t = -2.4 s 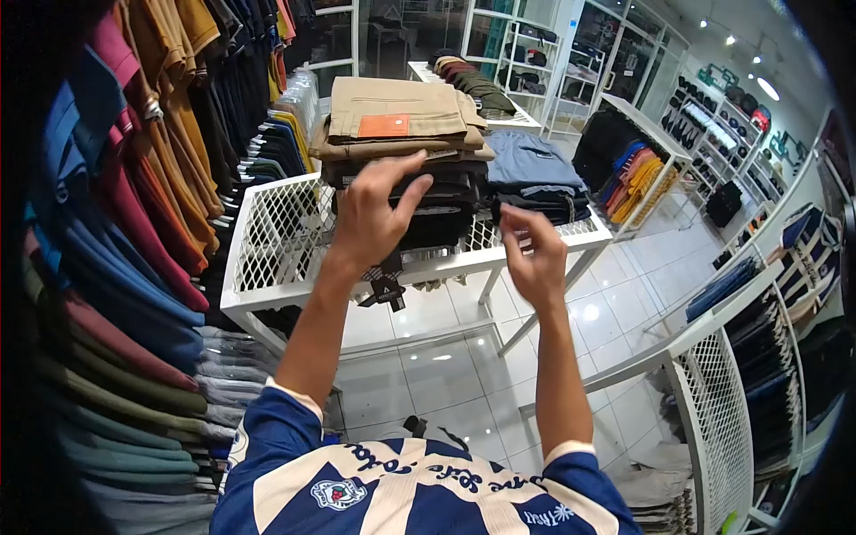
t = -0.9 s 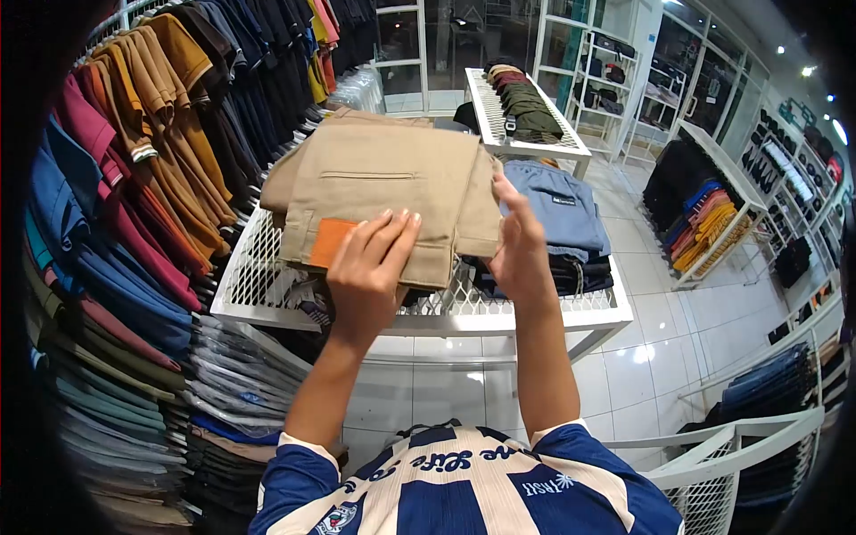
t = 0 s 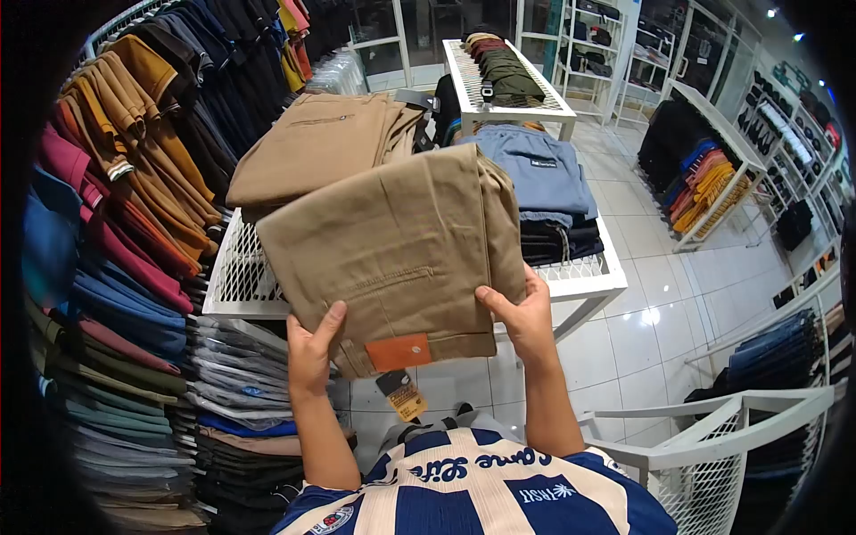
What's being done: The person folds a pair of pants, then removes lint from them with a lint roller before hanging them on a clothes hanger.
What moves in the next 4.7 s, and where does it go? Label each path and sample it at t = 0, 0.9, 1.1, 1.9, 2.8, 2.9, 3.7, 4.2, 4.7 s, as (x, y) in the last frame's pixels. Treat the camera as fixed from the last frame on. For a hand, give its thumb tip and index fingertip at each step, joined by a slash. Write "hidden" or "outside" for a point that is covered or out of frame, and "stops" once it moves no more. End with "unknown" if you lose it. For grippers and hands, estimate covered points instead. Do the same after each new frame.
khaki shorts with orange patch: (395, 257) (567, 502) outside outside stops
left hand: (338, 305)/(328, 285) (466, 487)/(498, 473) outside/(541, 529) outside outside stops
right hand: (480, 289)/(496, 244) outside outside unknown

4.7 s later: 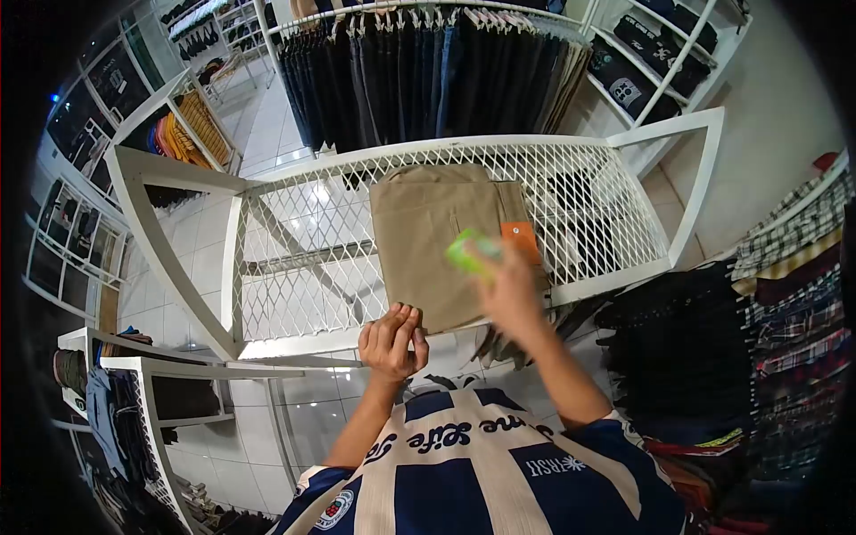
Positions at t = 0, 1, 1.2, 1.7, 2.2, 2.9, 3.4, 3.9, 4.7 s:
khaki shorts with orange patch: (448, 246) (448, 246) (448, 246) (448, 246) (448, 246) (448, 246) (448, 246) (448, 246) (447, 216)
green lint brush: (473, 253) (530, 222) (417, 256) (471, 190) (535, 209) (399, 255) (463, 155) (572, 239) (597, 254)
left hand: (413, 327)/(414, 311) (414, 327)/(414, 312) (413, 325)/(414, 313) (413, 324)/(413, 312) (415, 328)/(416, 317) (414, 327)/(415, 317) (413, 325)/(414, 315) (415, 327)/(416, 314) (412, 250)/(418, 238)
right hand: (475, 280)/(469, 246) (520, 240)/(526, 209) (429, 283)/(409, 253) (474, 200)/(465, 176) (529, 219)/(530, 189) (409, 275)/(394, 249) (457, 161)/(460, 146) (570, 254)/(576, 223) (493, 275)/(497, 238)

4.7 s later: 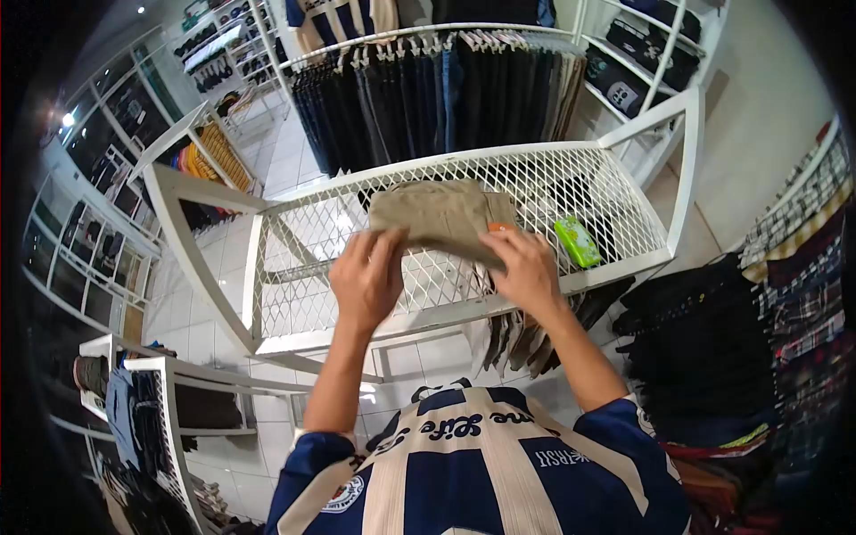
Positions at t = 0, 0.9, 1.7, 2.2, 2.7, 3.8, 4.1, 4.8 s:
khaki shorts with orange patch: (439, 221) (451, 244) stops
green lint brush: (578, 242) hidden (517, 213) (499, 188) (413, 171) (526, 211) (489, 252) (560, 231)
left hand: (398, 244)/(401, 231) (386, 211)/(381, 199) (415, 302)/(405, 269) stops
right hand: (481, 270)/(481, 235) (493, 171)/(509, 139) (523, 230)/(527, 204) (505, 209)/(511, 181) (421, 190)/(421, 160) (525, 232)/(528, 204) (495, 278)/(492, 245) (559, 242)/(566, 217)

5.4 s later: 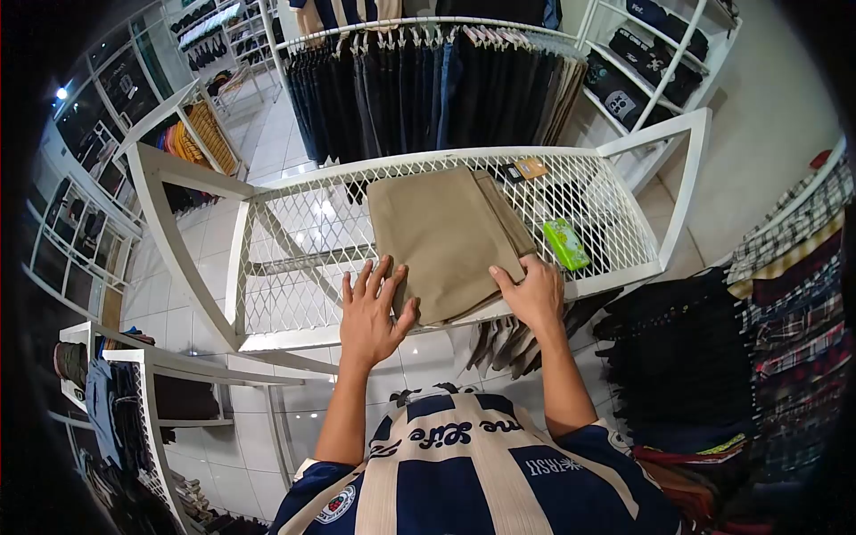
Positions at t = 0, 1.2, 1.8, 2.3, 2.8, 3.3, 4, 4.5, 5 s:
khaki shorts with orange patch: (445, 243) (394, 249) stops
green lint brush: (566, 245) (566, 245) (360, 282) (420, 268) (402, 217) (387, 208) (361, 191) (273, 240) (323, 252)
left hand: (413, 302)/(401, 268) (287, 300)/(242, 284) (362, 316)/(360, 305) (358, 316)/(356, 302) (359, 318)/(356, 304) (355, 321)/(351, 303) (313, 327)/(306, 315) (314, 330)/(306, 315) (313, 336)/(299, 330)
right hand: (493, 269)/(524, 262) (530, 239)/(540, 221) (367, 307)/(358, 268) (429, 295)/(420, 261) (409, 241)/(404, 214) (408, 221)/(404, 195) (372, 204)/(371, 179) (296, 251)/(274, 231) (338, 271)/(326, 243)

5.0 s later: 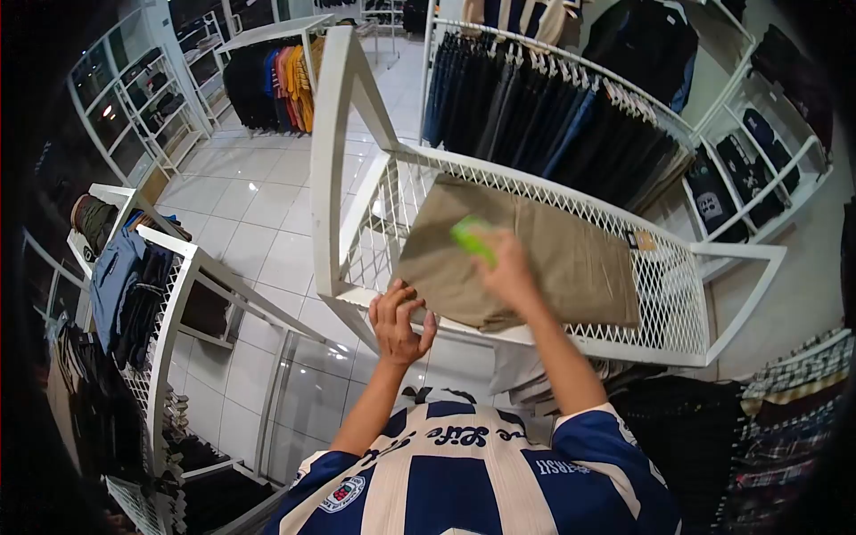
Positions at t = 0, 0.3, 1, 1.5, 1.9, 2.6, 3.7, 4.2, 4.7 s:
khaki shorts with orange patch: (512, 257) (512, 257) (512, 257) (505, 259) (545, 221) (573, 276) (523, 270) stops
green lint brush: (475, 239) (466, 269) (657, 297) (662, 309) (662, 309) (662, 309) (662, 309) (661, 310) (560, 300)
left hand: (429, 314)/(419, 303) (424, 313)/(418, 301) (441, 312)/(429, 308) (499, 330)/(478, 316) (505, 252)/(492, 264) (574, 345)/(578, 319) (422, 300)/(394, 275) (530, 336)/(525, 304) (544, 363)/(554, 325)
right hand: (475, 262)/(476, 232) (469, 291)/(466, 261) (649, 292)/(665, 283) (602, 233)/(611, 232) (662, 212)/(674, 217) (614, 357)/(635, 349) (508, 336)/(519, 299) (652, 320)/(674, 306) (574, 316)/(579, 285)

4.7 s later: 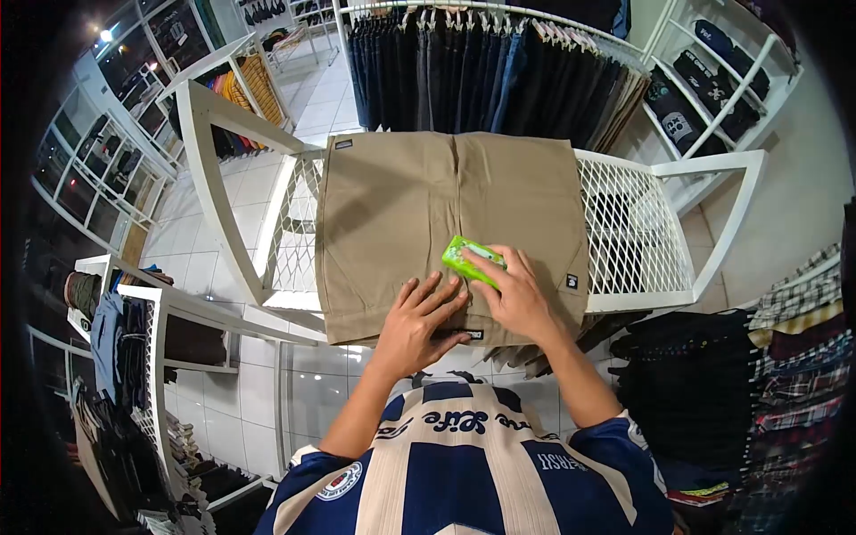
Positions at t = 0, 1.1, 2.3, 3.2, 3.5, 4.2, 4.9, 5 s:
green lint brush: (473, 261) (443, 168) (411, 111) (522, 205) (494, 279) (549, 166) (538, 124) (532, 130)
left hand: (464, 334)/(465, 291) (352, 305)/(347, 285) (357, 275)/(337, 289) (330, 300)/(329, 287) (334, 298)/(328, 285) (346, 282)/(335, 277) (435, 302)/(425, 287) (433, 302)/(424, 289)
right hand: (490, 276)/(486, 241) (433, 196)/(426, 165) (410, 119)/(404, 105) (509, 227)/(519, 204) (487, 304)/(494, 269) (544, 180)/(553, 153) (539, 131)/(536, 117) (534, 138)/(531, 119)

